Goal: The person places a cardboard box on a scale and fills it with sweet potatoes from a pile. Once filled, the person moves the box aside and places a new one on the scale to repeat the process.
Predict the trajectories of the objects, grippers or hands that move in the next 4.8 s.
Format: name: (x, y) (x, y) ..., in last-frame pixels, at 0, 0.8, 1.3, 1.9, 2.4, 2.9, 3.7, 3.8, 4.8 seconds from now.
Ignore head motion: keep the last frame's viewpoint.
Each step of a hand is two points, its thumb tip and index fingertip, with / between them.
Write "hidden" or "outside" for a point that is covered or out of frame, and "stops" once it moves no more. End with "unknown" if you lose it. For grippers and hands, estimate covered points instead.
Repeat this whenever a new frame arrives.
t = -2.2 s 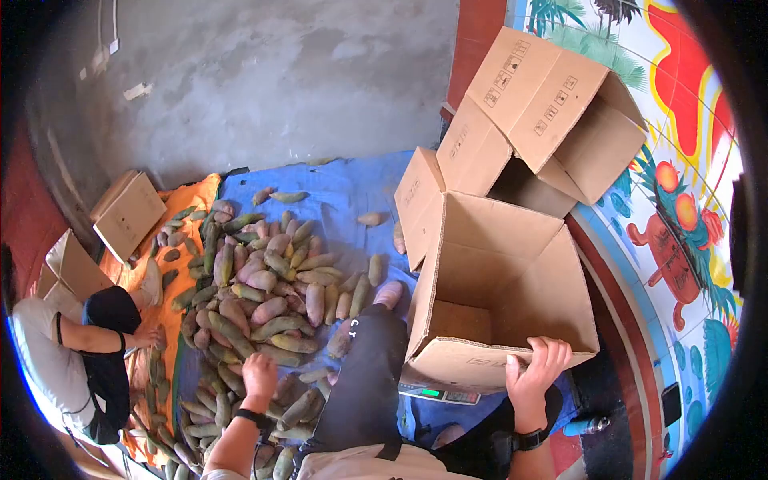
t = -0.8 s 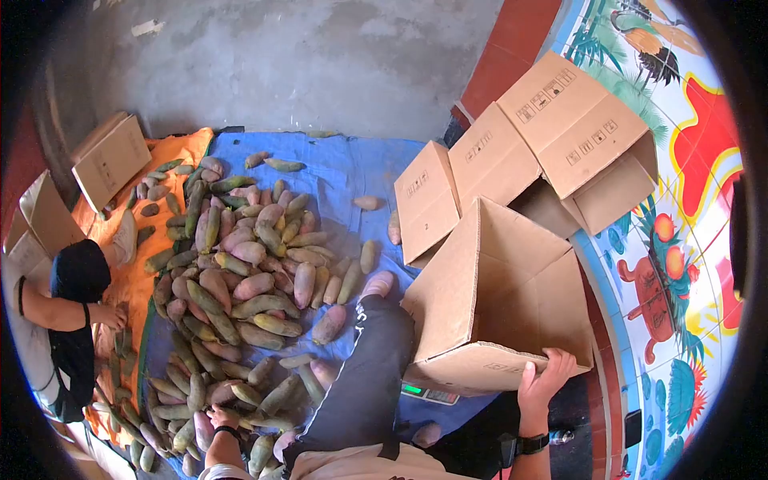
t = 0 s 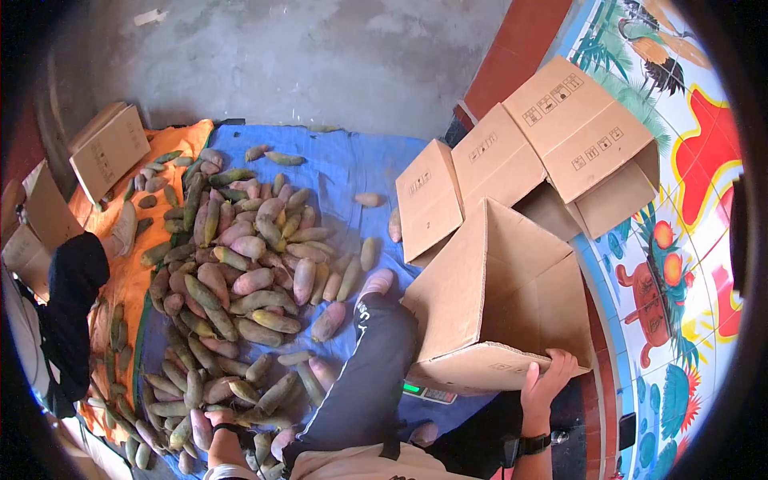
large green sweet potato: hidden (225, 409) (269, 359) (509, 305) hidden hidden hidden hidden hidden
left hand: (228, 419)/(219, 408) (239, 409)/(239, 406) (260, 373)/(260, 357) (491, 331)/(491, 288) (454, 320)/(457, 300) (267, 354)/(262, 350) (221, 421)/(209, 423) (218, 423)/(205, 426) (222, 419)/(212, 423)

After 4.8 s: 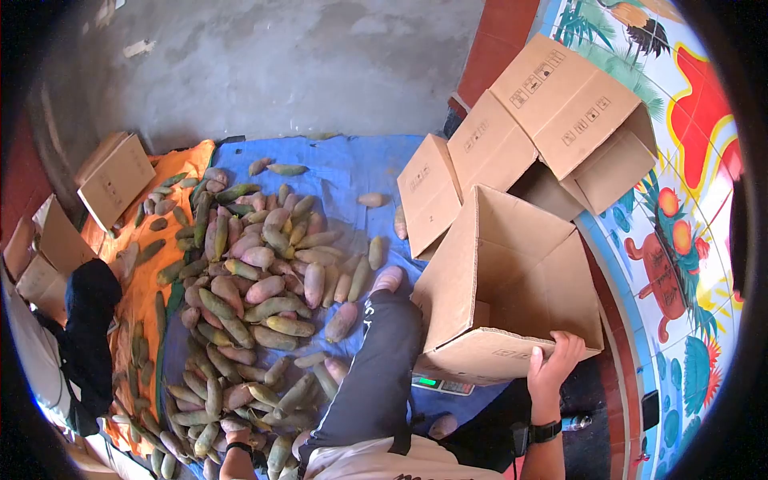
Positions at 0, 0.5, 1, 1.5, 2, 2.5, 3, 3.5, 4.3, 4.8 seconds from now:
pink-tipped grey sweet potato: hidden (254, 408) (276, 348) (407, 284) (468, 311) stops
left hand: (243, 424)/(234, 429) (256, 398)/(261, 407) (281, 361)/(288, 360) (431, 326)/(424, 290) (502, 333)/(515, 301) (396, 325)/(396, 314) (250, 392)/(244, 392) (264, 446)/(250, 438) (260, 449)/(240, 444) (271, 446)/(252, 441)

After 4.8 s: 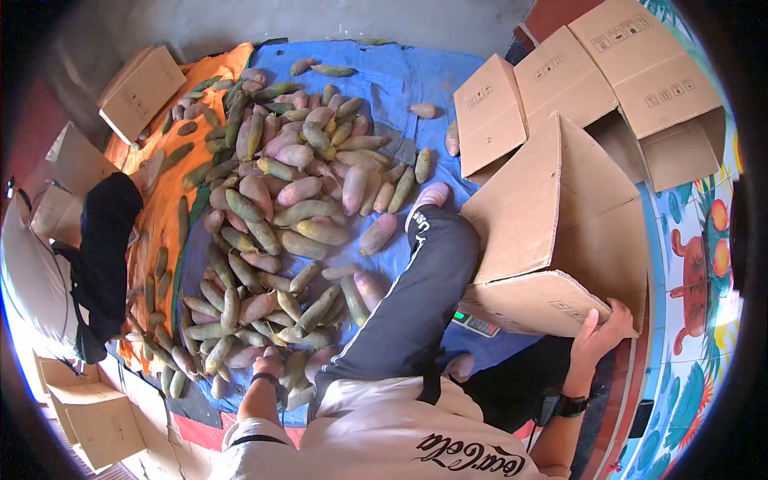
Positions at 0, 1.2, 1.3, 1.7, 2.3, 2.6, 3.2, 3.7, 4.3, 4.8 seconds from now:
plump dusty pink sweet potato: (271, 356) (319, 231) (330, 212) (426, 161) (509, 230) (538, 258) stops
left hand: (284, 364)/(265, 358) (352, 260)/(363, 242) (365, 248)/(378, 223) (554, 235)/(543, 201) (513, 236)/(514, 214) (354, 249)/(351, 239) (273, 305)/(266, 297) (277, 306)/(277, 281) (271, 309)/(275, 293) (296, 328)/(282, 327)
right hand: (594, 308)/(612, 299) (590, 314)/(614, 302) (598, 316)/(621, 306) (598, 322)/(621, 311) stops

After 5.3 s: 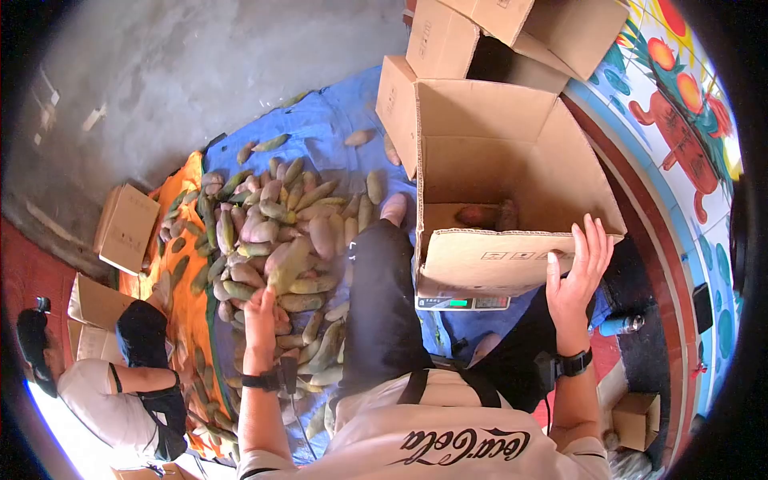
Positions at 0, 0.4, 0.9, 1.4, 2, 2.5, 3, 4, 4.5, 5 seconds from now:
long yellow-green sweet potato: (288, 265) (371, 166) (449, 214) hidden hidden hidden hidden hidden hidden hidden
olive-tan sweet potato: hidden hidden hidden hidden hidden (260, 368) (257, 376) (298, 320) (345, 189) hidden
left hand: (272, 286)/(282, 301) (305, 207)/(324, 230) (440, 203)/(430, 216) (310, 239)/(316, 245) (284, 360)/(280, 360) (274, 377)/(256, 373) (279, 385)/(259, 385) (305, 329)/(297, 326) (340, 220)/(320, 187) (419, 222)/(421, 188)
right hand: (556, 254)/(578, 225) (571, 255)/(590, 228) (571, 257)/(589, 230) (569, 254)/(591, 226) (568, 249)/(588, 221) (566, 245)/(587, 219) (571, 250)/(589, 222) (570, 254)/(590, 223) stops

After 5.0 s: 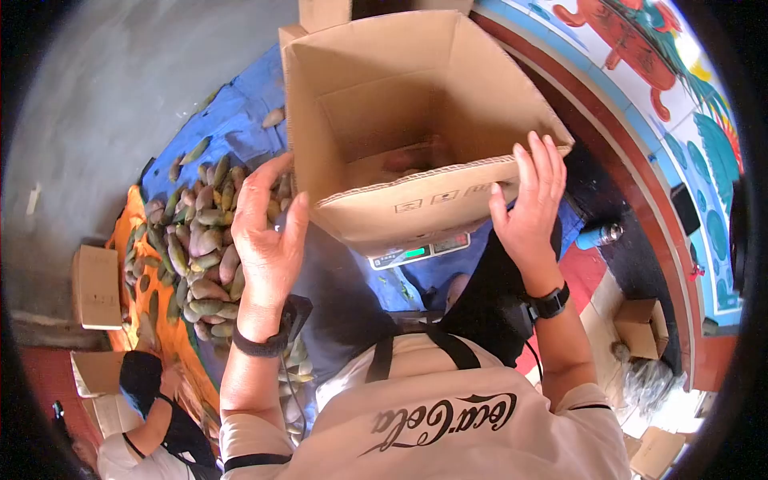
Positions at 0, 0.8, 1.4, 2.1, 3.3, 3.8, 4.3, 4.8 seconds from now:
tapered pink sweet potato: hidden (272, 362) (276, 364) (284, 366) (265, 328) (243, 201) (376, 169) (394, 155)
left hand: (300, 197)/(287, 161) (271, 374)/(269, 373) (277, 375)/(258, 374) (282, 373)/(267, 376) (253, 329)/(262, 334) (221, 263)/(209, 223) (345, 192)/(315, 143) (259, 264)/(250, 252)

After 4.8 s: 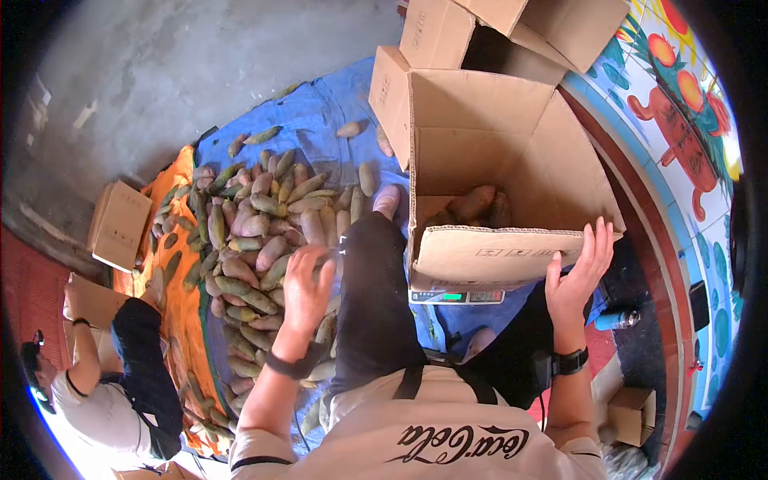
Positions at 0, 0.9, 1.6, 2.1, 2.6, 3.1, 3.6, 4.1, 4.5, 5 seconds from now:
long pale purple sweet potato: (344, 299) (344, 299) (344, 299) (344, 299) (344, 299) (344, 299) (358, 295) (352, 313) (334, 330) (351, 138)
left hand: (330, 265)/(324, 251) (285, 319)/(283, 309) (309, 312)/(308, 301) (316, 313)/(311, 306) (326, 322)/(328, 321) (360, 327)/(352, 314) (372, 304)/(372, 301) (367, 330)/(367, 331) (338, 330)/(337, 329) (320, 197)/(326, 182)
right hand: (564, 254)/(590, 225) (564, 259)/(589, 229) (569, 265)/(592, 236) (589, 275)/(610, 255) (574, 273)/(588, 256) (574, 278)/(584, 261) (571, 299)/(582, 287) (569, 292)/(578, 285) (566, 276)/(577, 256) (565, 274)/(577, 257)

